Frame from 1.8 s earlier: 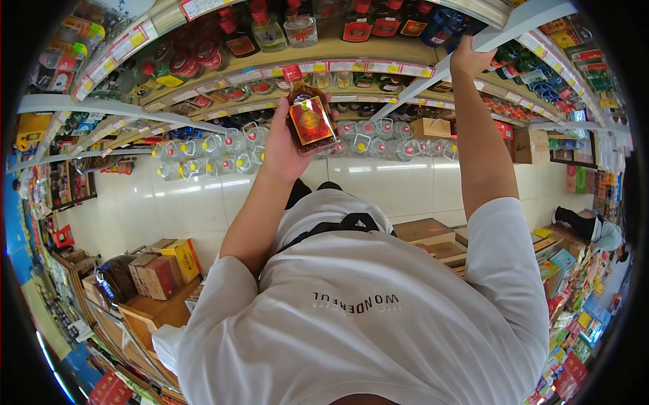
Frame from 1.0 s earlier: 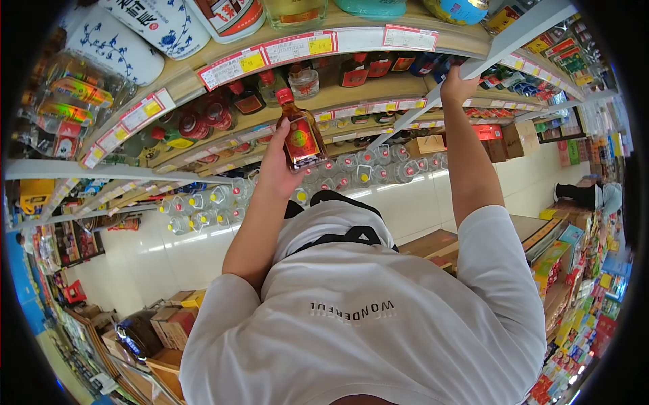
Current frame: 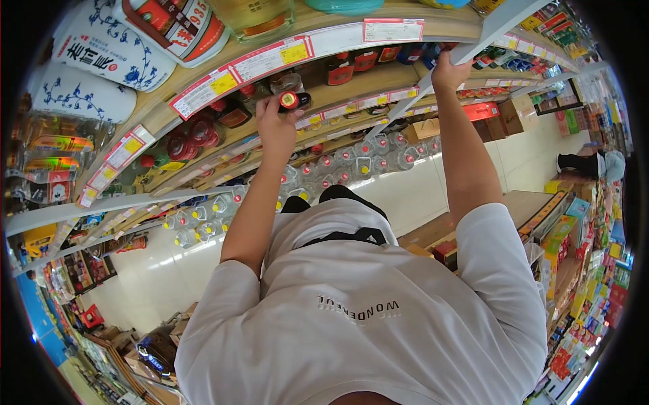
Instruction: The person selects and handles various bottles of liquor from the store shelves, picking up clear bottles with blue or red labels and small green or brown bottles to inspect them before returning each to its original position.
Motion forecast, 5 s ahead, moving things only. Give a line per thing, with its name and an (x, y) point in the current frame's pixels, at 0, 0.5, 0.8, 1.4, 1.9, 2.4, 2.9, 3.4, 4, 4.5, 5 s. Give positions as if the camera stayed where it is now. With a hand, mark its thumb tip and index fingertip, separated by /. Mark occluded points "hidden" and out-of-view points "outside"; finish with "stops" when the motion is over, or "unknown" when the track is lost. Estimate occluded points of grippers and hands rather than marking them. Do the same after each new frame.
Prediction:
left hand: (297, 112)/(285, 96) (301, 108)/(285, 94) (300, 106)/(284, 93) (295, 108)/(273, 92) (269, 146)/(253, 139) (246, 156)/(237, 155) (239, 154)/(229, 153) (235, 131)/(221, 130) (227, 106)/(206, 106) (227, 125)/(201, 123) (206, 163)/(185, 161)

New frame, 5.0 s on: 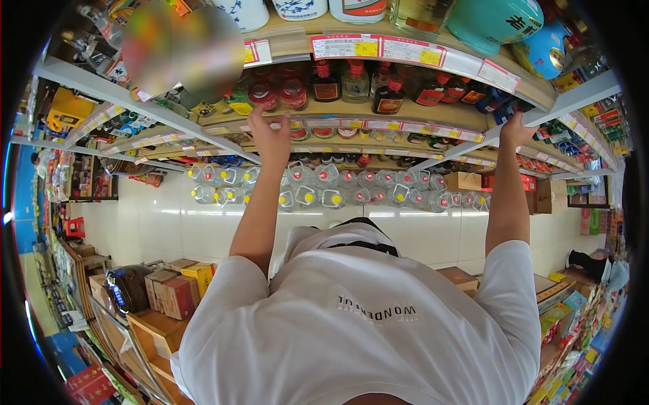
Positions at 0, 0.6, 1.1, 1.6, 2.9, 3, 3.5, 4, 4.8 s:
glass liquor cup with red lid: (262, 96) (262, 96) (262, 95) (263, 99) (397, 145) (421, 136) (467, 108) stops
left hand: (288, 117)/(269, 105) (274, 118)/(253, 111) (277, 100)/(254, 96) (278, 101)/(253, 94) (411, 151)/(397, 131) (437, 145)/(422, 122) (485, 121)/(466, 96) (484, 116)/(465, 96) (454, 110)/(432, 95)
right hand: (519, 110)/(532, 114) (519, 110)/(532, 116) (519, 110)/(532, 115) (519, 110)/(530, 115) (518, 109)/(530, 113) (517, 109)/(528, 112) (514, 110)/(523, 114) (511, 111)/(518, 112) (506, 112)/(518, 108)

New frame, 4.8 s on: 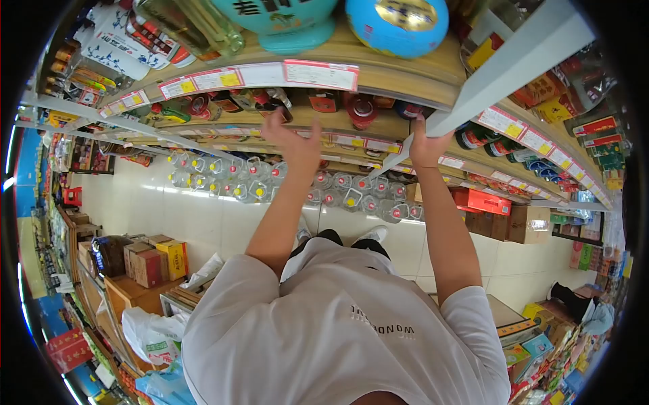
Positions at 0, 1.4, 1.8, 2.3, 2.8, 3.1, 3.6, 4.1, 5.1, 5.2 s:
small amber liquor bottle with red cap: (276, 104) (172, 122) (180, 108) (185, 108) stops
glass liquor cup with red lid: (203, 106) (203, 106) (203, 106) (203, 106) (203, 106) (203, 106) (204, 107) (206, 107) (292, 109) (298, 106)
left hand: (319, 118)/(281, 106) (158, 125)/(152, 124) (171, 110)/(164, 113) (179, 107)/(171, 108) (179, 107)/(167, 103) (177, 110)/(161, 105) (208, 113)/(183, 107) (209, 113)/(187, 106) (292, 120)/(272, 93) (298, 117)/(279, 90)
right hand: (416, 117)/(440, 112) (430, 114)/(441, 113) (433, 116)/(450, 116) stops

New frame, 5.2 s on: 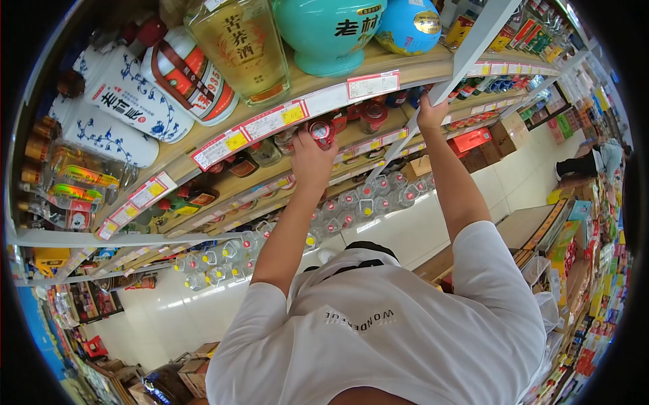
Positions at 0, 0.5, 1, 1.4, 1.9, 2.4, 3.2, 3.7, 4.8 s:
left hand: (335, 140)/(305, 124) (332, 139)/(305, 123) (330, 143)/(303, 124) (279, 158)/(253, 150) (253, 175)/(235, 174) (245, 178)/(228, 177) (237, 173)/(218, 170) (220, 204)/(206, 204) (278, 182)/(266, 177)

